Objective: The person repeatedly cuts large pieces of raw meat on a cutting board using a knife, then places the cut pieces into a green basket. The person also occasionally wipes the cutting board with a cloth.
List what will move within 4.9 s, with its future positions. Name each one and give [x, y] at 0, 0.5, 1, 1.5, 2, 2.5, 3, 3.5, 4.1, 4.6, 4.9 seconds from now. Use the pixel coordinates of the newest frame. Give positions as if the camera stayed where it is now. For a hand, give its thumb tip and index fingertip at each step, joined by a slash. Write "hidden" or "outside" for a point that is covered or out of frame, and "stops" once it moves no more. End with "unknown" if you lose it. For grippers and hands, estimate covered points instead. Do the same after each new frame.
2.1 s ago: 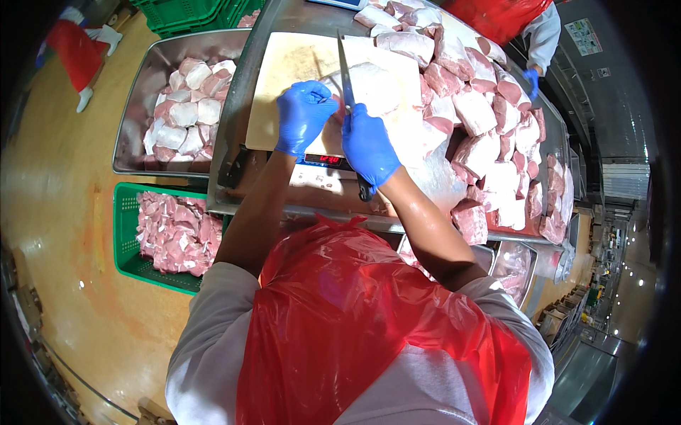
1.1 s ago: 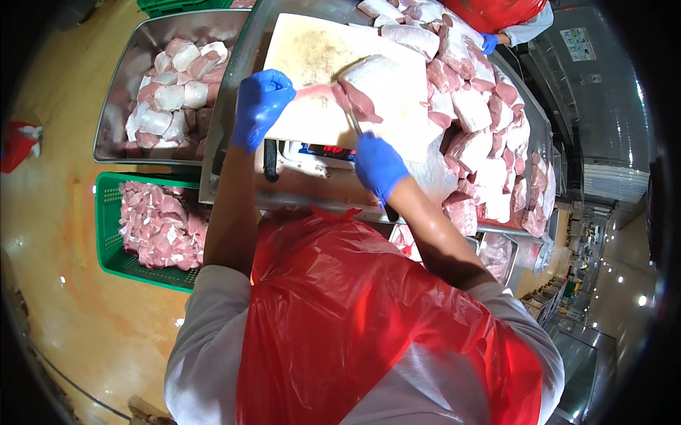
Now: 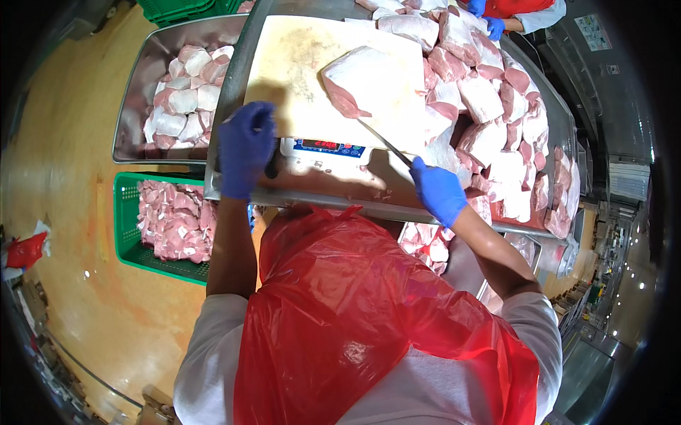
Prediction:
black-handled butcher knife: [398, 153] [337, 94] [447, 149] [435, 98] [403, 132] [359, 115] [344, 97] [418, 121] [383, 51] [376, 96] [331, 80]
rounded pork chunk with white fat cap: [358, 81] [358, 81] [358, 81] [365, 80] [341, 74] [341, 74] [341, 74] [341, 74] [341, 74] [345, 79] [352, 70]
narrow pork trimming: hidden hidden hidden hidden hidden hidden [334, 107] [276, 136] hidden hidden hidden
left hand: [272, 117]/[272, 106] [332, 103]/[315, 99] [177, 190]/[162, 178] [364, 105]/[391, 64] [317, 110]/[315, 94] [327, 113]/[323, 114] [329, 121]/[325, 110] [268, 148]/[262, 145] [312, 98]/[289, 70] [316, 77]/[306, 62] [331, 100]/[323, 97]
right hand: [415, 173]/[419, 168] [364, 134]/[368, 125] [443, 171]/[444, 173] [428, 129]/[428, 129] [410, 158]/[413, 154] [386, 133]/[385, 123] [364, 119]/[370, 111] [447, 132]/[442, 123] [390, 64]/[382, 66] [376, 120]/[376, 127] [348, 105]/[355, 103]

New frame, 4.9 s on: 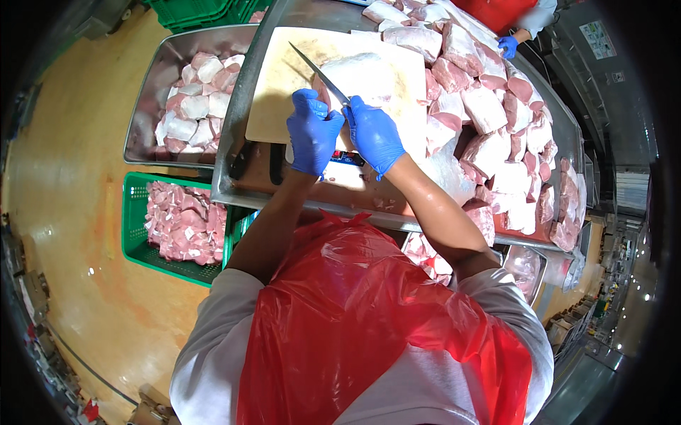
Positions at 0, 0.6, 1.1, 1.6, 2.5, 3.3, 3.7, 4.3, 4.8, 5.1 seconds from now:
black-handled butcher knife: [334, 90] [389, 127] [355, 130] [318, 84] [360, 71] [377, 168] [340, 82] [420, 166] [444, 107] [434, 129]
broad lean pork slice: hidden hidden hidden hidden hidden hidden [324, 90] [193, 184] hidden hidden
left hand: [335, 110]/[326, 106] [346, 111]/[329, 100] [328, 114]/[309, 105] [303, 119]/[289, 110] [280, 99]/[277, 81] [286, 92]/[286, 85] [315, 89]/[308, 83] [171, 182]/[168, 176] [304, 41]/[302, 30] [350, 57]/[349, 50]
right hand: [351, 115]/[357, 113] [405, 162]/[407, 154] [381, 159]/[382, 149] [339, 124]/[344, 114] [359, 102]/[367, 98] [391, 195]/[397, 187] [348, 118]/[357, 110] [429, 194]/[435, 187] [430, 124]/[422, 127] [420, 138]/[412, 137]

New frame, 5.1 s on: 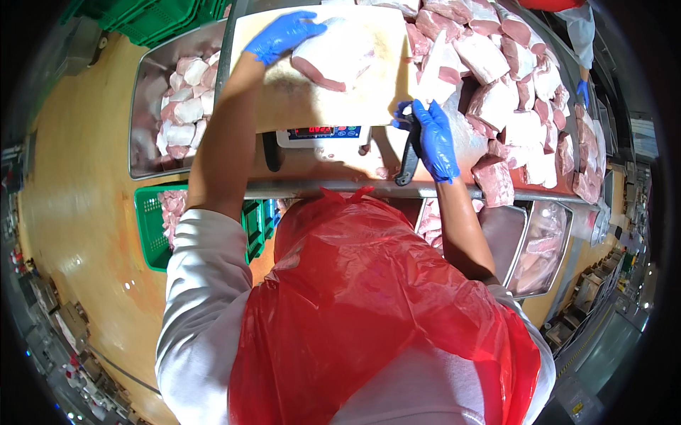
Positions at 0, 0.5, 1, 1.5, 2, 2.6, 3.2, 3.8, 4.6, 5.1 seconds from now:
black-handled butcher knife: [428, 87] [385, 50] [486, 160] [506, 195] [501, 177] [402, 45] [310, 67] [364, 69] [399, 67] [406, 113]
rounded pork chunk with white fat cap: [333, 54] [304, 108] hidden hidden hidden hidden hidden hidden hidden hidden
blocky pork loin chunk: [493, 181] [493, 181] [493, 181] [484, 179] [472, 148] [325, 65] [324, 58] stops
oblong pork trimming: hidden hidden hidden hidden hidden hidden hidden hidden [282, 124] [237, 155]
left hand: [321, 29]/[321, 21] [289, 130]/[274, 96] [344, 48]/[344, 36] [493, 160]/[485, 158] [475, 142]/[480, 145] [283, 68]/[281, 55] [317, 97]/[310, 101] [327, 99]/[319, 90] [228, 171]/[217, 161] [236, 167]/[225, 163]
right hand: [414, 99]/[406, 99] [381, 66]/[364, 57] [476, 169]/[469, 165] [500, 192]/[493, 189] [492, 187]/[482, 172] [400, 63]/[388, 64] [333, 90]/[342, 84] [386, 97]/[391, 90] [414, 93]/[416, 89] [432, 121]/[431, 116]

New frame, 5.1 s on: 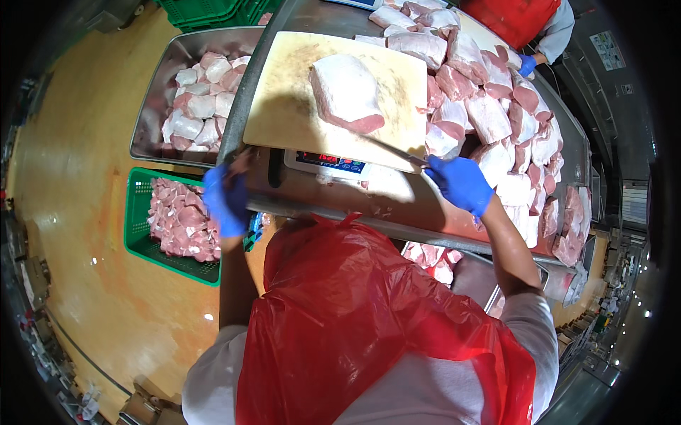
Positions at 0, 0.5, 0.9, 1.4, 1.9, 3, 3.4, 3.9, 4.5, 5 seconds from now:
black-handled butcher knife: [408, 157] [377, 89] [380, 103] [405, 148] [392, 116] [428, 151] [403, 113] [422, 85] [426, 153] [355, 139]
oval pork slice: hidden hidden hidden hidden hidden [303, 141] [191, 168] hidden hidden hidden
left hand: [238, 174]/[229, 168] [332, 99]/[322, 75] [334, 123]/[334, 105] [291, 143]/[290, 132] [348, 127]/[348, 122] [289, 147]/[284, 147] [187, 187]/[183, 186] [371, 94]/[346, 54] [323, 138]/[327, 127] [329, 143]/[327, 138]
right hand: [431, 168]/[430, 164] [371, 110]/[365, 117] [382, 126]/[384, 126] [420, 163]/[423, 155] [399, 143]/[405, 140] [449, 165]/[443, 154] [405, 140]/[408, 137] [419, 116]/[419, 119] [426, 177]/[427, 179] [379, 158]/[378, 146]

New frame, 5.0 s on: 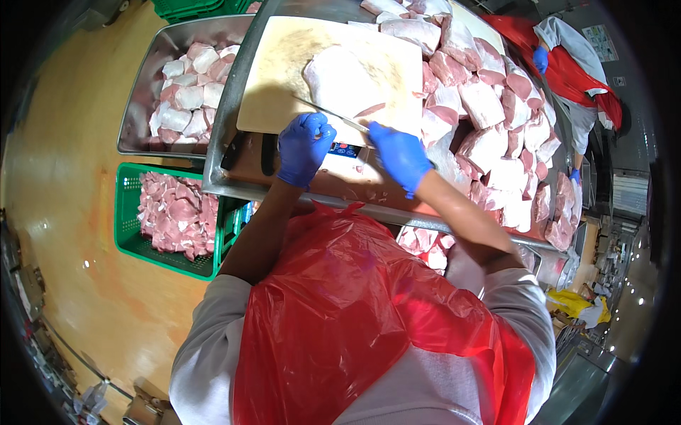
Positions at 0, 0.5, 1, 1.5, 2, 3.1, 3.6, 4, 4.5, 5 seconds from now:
black-handled butcher knife: [352, 123] [346, 118] [387, 127] [477, 140] [438, 83] [341, 123] [288, 96] [381, 65] [366, 131] [325, 20]
blocky pork loin chunk: [344, 85] [344, 85] [344, 85] [344, 85] [338, 79] [311, 77] [311, 77] [311, 77] [311, 77] [235, 56]
left hand: [326, 127]/[324, 123] [303, 137]/[300, 135] [277, 147]/[275, 132] [191, 205]/[185, 198] [362, 112]/[370, 103] [278, 117]/[273, 117] [263, 125]/[259, 115] [230, 161]/[227, 152] [264, 136]/[264, 131] [162, 190]/[153, 181]
right hand: [376, 142]/[376, 131] [378, 137]/[377, 127] [399, 146]/[404, 144] [466, 157]/[465, 156] [435, 106]/[436, 105] [368, 141]/[364, 129] [314, 116]/[321, 110] [372, 83]/[368, 87] [391, 140]/[393, 138] [310, 40]/[296, 41]

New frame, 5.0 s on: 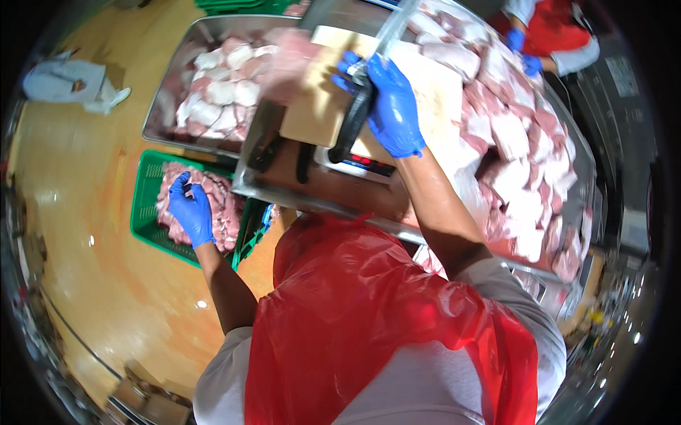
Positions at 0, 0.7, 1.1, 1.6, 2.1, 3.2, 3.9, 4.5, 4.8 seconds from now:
black-handled butcher knife: [385, 42] [496, 252] [482, 272] [495, 233] [465, 161] [390, 127] [438, 172] [437, 97] [366, 120]
long pork loin chunk: hidden [490, 99] [496, 71] [458, 62] [390, 105] [390, 105] [390, 105] [391, 102] [393, 101]
small pork end trimming: hidden hidden hidden hidden hidden [352, 140] [204, 174] hidden hidden
left hand: [192, 186]/[184, 176] [485, 101]/[500, 89] [498, 80]/[505, 71] [465, 29]/[468, 21] [337, 139]/[345, 120] [361, 141]/[355, 127] [216, 176]/[209, 170] [356, 132]/[354, 111] [356, 130]/[353, 126]
right hand: [369, 60]/[354, 59] [481, 259]/[473, 259] [469, 279]/[462, 276] [484, 241]/[478, 239] [454, 182]/[450, 185] [405, 172]/[407, 159] [441, 201]/[444, 201] [426, 122]/[427, 123] [385, 153]/[390, 144]

